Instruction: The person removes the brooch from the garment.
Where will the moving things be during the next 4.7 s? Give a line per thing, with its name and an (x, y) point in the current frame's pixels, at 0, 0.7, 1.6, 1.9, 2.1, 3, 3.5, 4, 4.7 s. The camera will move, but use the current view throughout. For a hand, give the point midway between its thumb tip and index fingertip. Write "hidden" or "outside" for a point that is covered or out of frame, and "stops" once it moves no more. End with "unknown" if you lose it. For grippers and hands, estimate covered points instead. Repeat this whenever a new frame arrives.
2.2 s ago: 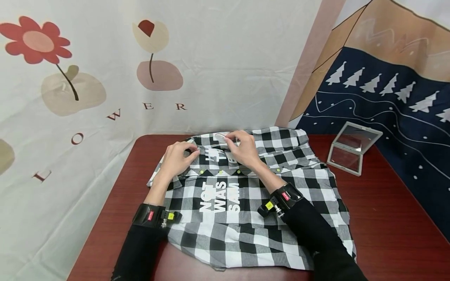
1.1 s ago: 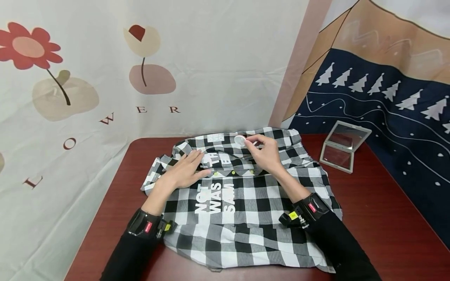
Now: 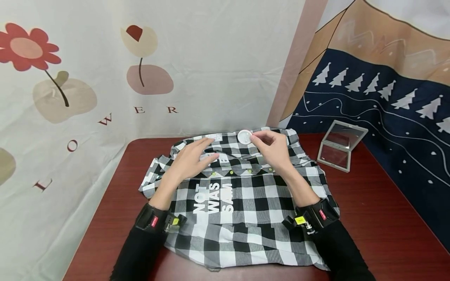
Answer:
left hand: (216, 148) (233, 138) (237, 144) (236, 143) (236, 143) (238, 144) stops
right hand: (251, 137) (252, 138) (248, 142) (246, 138) (244, 137) (242, 145) stops

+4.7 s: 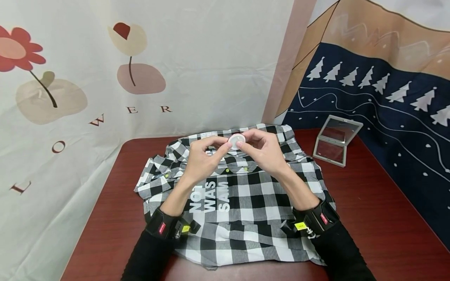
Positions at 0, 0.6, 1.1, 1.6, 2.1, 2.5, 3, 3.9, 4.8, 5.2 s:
round pin brooch: (237, 142) (233, 140) (232, 144) (232, 146) (233, 146) (233, 146) (233, 147) (252, 148) (291, 149) (312, 147)
left hand: (232, 145) (228, 142) (229, 145) (230, 147) (230, 148) (230, 147) (232, 146) (240, 150) (270, 159) (288, 163)
right hand: (238, 142) (238, 139) (237, 144) (236, 148) (236, 149) (236, 148) (236, 149) (253, 150) (293, 150) (315, 147)

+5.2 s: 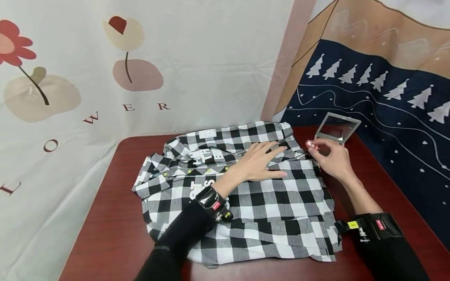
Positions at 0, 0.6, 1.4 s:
round pin brooch: (311, 145) (328, 145) (327, 146)
left hand: (288, 161) (300, 167) (298, 167)
right hand: (314, 145) (331, 145) (330, 146)

